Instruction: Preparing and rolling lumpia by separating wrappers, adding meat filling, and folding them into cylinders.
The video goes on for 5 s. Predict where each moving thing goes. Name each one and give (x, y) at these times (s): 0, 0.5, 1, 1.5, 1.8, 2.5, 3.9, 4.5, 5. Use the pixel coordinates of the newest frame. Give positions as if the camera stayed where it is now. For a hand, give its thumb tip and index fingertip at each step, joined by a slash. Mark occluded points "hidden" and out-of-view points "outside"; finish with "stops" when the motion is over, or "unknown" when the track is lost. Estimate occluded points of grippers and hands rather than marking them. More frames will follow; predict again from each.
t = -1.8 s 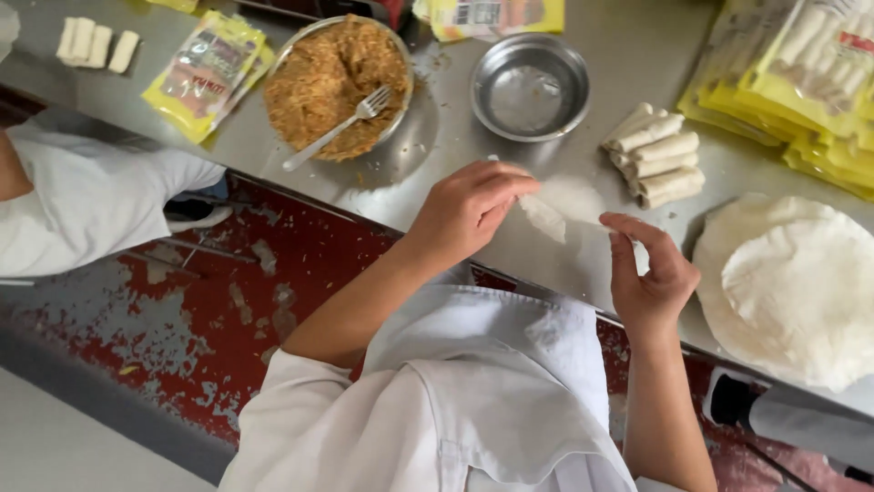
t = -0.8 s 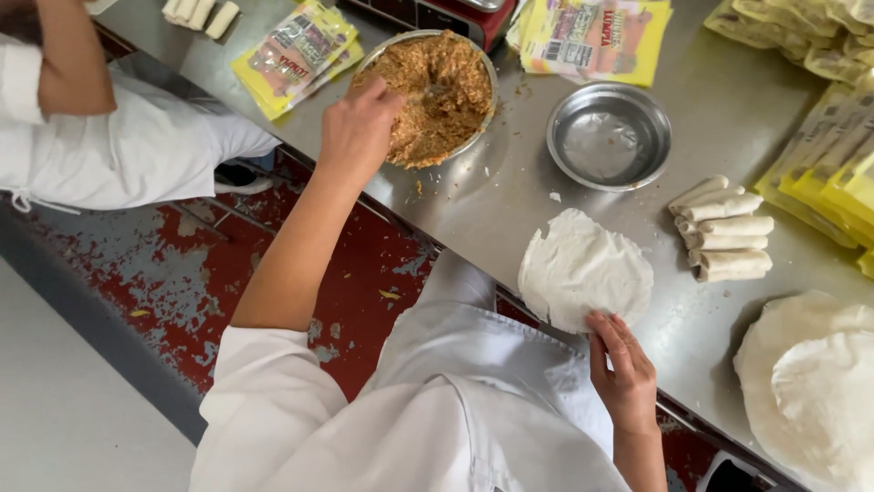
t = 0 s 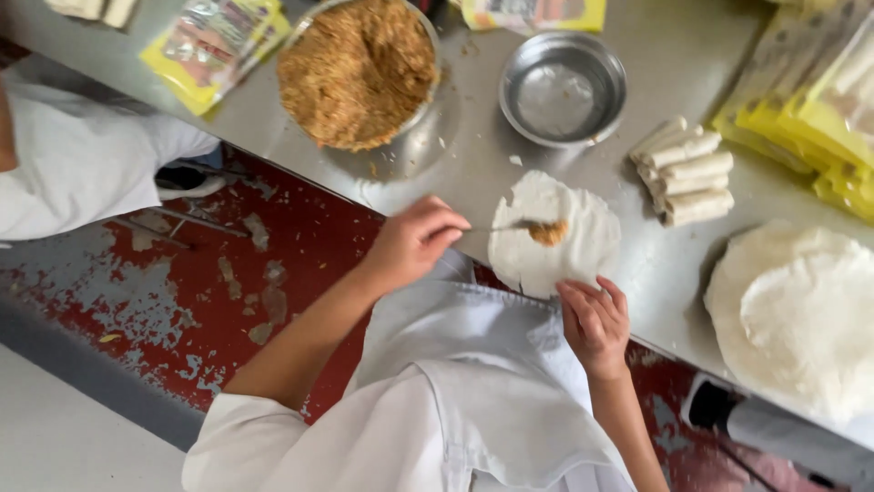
metal fork: (500, 227) (376, 120) (367, 132) stops
white lumpia wrapper: (553, 235) (557, 216) (570, 224) (586, 219) (596, 225) (581, 245) (578, 230) (579, 228) (581, 238)
left hand: (452, 229)/(459, 223) (361, 135)/(367, 130) (535, 233)/(551, 231) (546, 231)/(574, 217) (571, 256)/(578, 236) (589, 156)/(569, 137) (558, 241)/(573, 237) (573, 230)/(579, 224) (580, 249)/(588, 224)
right hand: (565, 293)/(562, 288) (592, 234)/(574, 231) (588, 261)/(588, 258) (582, 251)/(576, 235) (627, 271)/(628, 263) (577, 284)/(578, 260) (595, 250)/(589, 239) (594, 243)/(589, 229) (588, 260)/(595, 217)

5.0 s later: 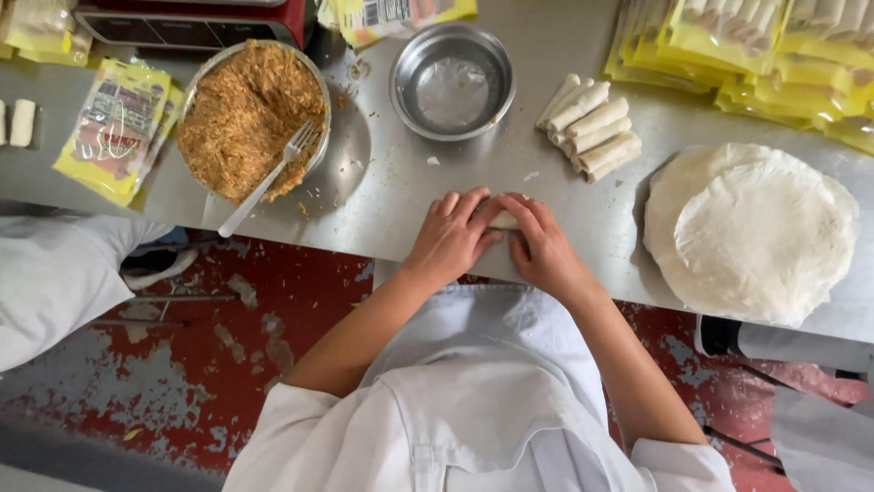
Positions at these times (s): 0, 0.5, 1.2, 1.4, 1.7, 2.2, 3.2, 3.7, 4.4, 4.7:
white lumpia wrapper: (751, 232) (751, 232) (751, 232) (751, 232) (776, 241) (540, 203) (515, 247) (525, 245) (525, 252) (521, 255)
left hand: (499, 231)/(499, 205) (503, 249)/(519, 250) (509, 243)/(512, 236) (510, 245)/(516, 237) (514, 245)/(520, 236) (519, 268)/(534, 241) (499, 272)/(509, 263) (514, 275)/(522, 254) (489, 230)/(490, 236) (452, 218)/(453, 226)
right hand: (512, 239)/(501, 198) (537, 220)/(530, 210) (755, 212)/(795, 206) (844, 273)/(855, 291) (873, 293)/(865, 293) (579, 232)/(581, 210) (523, 306)/(529, 276) (544, 283)/(559, 280) (582, 238)/(569, 251) (606, 230)/(593, 247)

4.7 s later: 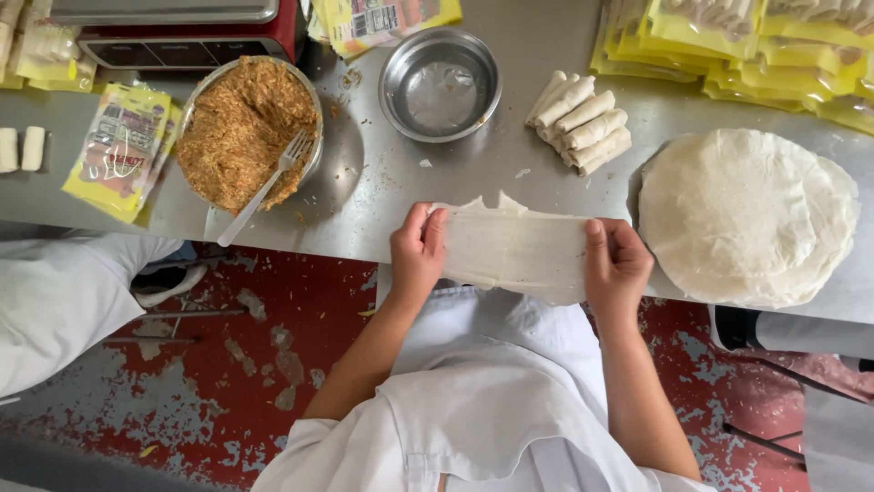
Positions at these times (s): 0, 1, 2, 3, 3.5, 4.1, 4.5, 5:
metal fork: (265, 189) (265, 189) hidden (388, 230) (267, 172) (267, 190) stops
white lumpia wrapper: (513, 250) (472, 272) (470, 217) (470, 217) (472, 200) (479, 193) (487, 187) (476, 189)
left hand: (441, 215)/(443, 223) (462, 259)/(466, 254) (194, 185)/(201, 168) (365, 247)/(368, 231) (250, 205)/(263, 192) (444, 217)/(444, 212) (445, 211)/(464, 186) (460, 224)/(477, 211)
right hand: (592, 218)/(580, 236) (498, 274)/(491, 254) (507, 270)/(494, 257) (506, 266)/(494, 256) (515, 236)/(493, 243) (509, 218)/(506, 207) (494, 231)/(487, 209) (484, 228)/(477, 212)

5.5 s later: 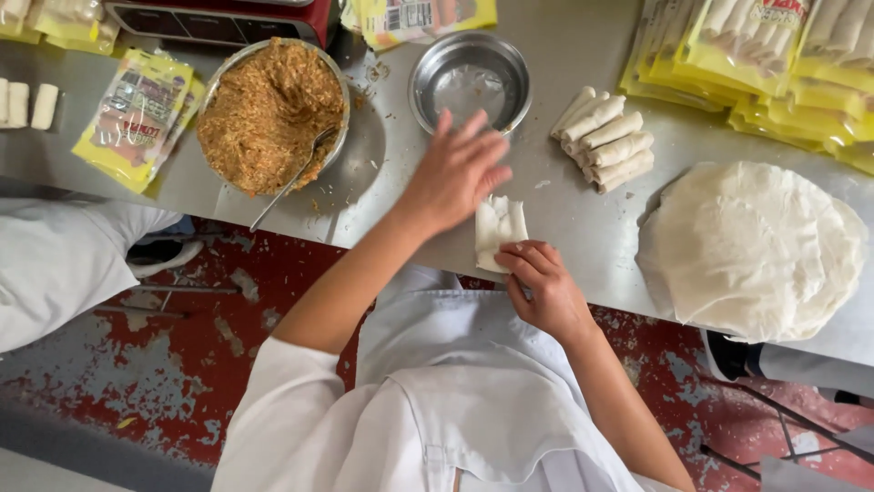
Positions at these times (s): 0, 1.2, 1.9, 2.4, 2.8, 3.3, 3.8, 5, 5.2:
white lumpia wrapper: (500, 234) (502, 221) (508, 226) (509, 224) (601, 140) (617, 135) stops
white lumpia wrapper: hidden hidden hidden hidden hidden (744, 247) (761, 245) (505, 227) (502, 230)
left hand: (513, 175)/(509, 154) (488, 237)/(503, 228) (480, 227)/(493, 219) (499, 240)/(520, 216) (501, 242)/(513, 234) (504, 239)/(507, 234) (621, 305)/(639, 266) (277, 202)/(274, 198) (283, 205)/(265, 197)
right hand: (503, 273)/(496, 259) (523, 239)/(517, 229) (519, 235)/(513, 209) (533, 221)/(527, 208) (628, 126)/(627, 114) (721, 211)/(758, 203) (735, 274)/(723, 271) (510, 284)/(496, 278) (507, 285)/(494, 281)

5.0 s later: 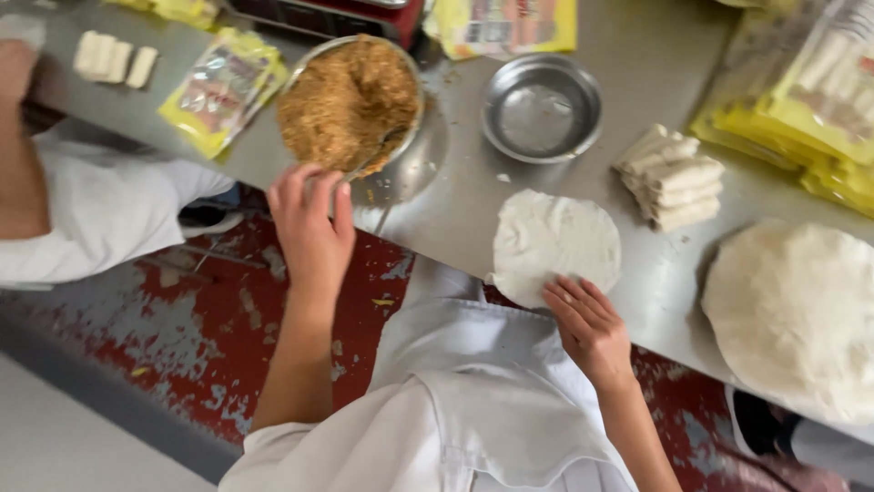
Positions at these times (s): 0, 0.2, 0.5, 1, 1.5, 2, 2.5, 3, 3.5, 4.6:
metal fork: (363, 164) (358, 166) (348, 116) (346, 128) (345, 140) (486, 260) (343, 179) stops
white lumpia wrapper: (556, 247) (552, 250) (552, 250) (552, 250) (552, 250) (552, 250) (549, 227) (561, 228) (578, 236) (563, 260)
left hand: (349, 187)/(347, 183) (350, 192)/(334, 182) (324, 141)/(334, 137) (320, 132)/(320, 139) (327, 170)/(339, 148) (445, 251)/(469, 252) (446, 202)/(452, 195) (513, 239)/(524, 229) (539, 249)/(561, 233) (560, 257)/(583, 221)
right hand: (556, 304)/(544, 296) (553, 305)/(541, 298) (558, 307)/(544, 300) (555, 306)/(540, 299) (555, 302)/(538, 294) (561, 305)/(557, 314) (557, 253)/(548, 244) (572, 256)/(560, 249) (600, 277)/(606, 263) (549, 300)/(556, 273)

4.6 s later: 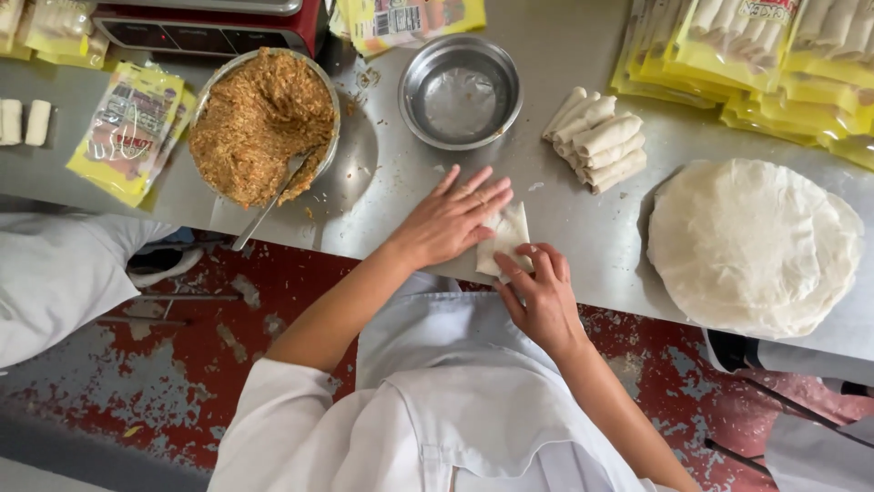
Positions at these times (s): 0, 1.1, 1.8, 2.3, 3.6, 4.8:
white lumpia wrapper: (504, 242) (505, 223) (503, 207) (593, 214) (628, 205) (628, 205)
empty yellow lumpia bag: (415, 18) (415, 18) (415, 18) (415, 18) outside (491, 236)
left hand: (498, 241)/(514, 201) (478, 233)/(490, 232) (497, 233)/(490, 206) (480, 249)/(511, 254) outside (468, 308)/(463, 307)
right hand: (497, 284)/(498, 257) (526, 236)/(512, 228) (521, 237)/(510, 195) (605, 204)/(615, 182) (521, 258)/(536, 231) (487, 304)/(481, 299)

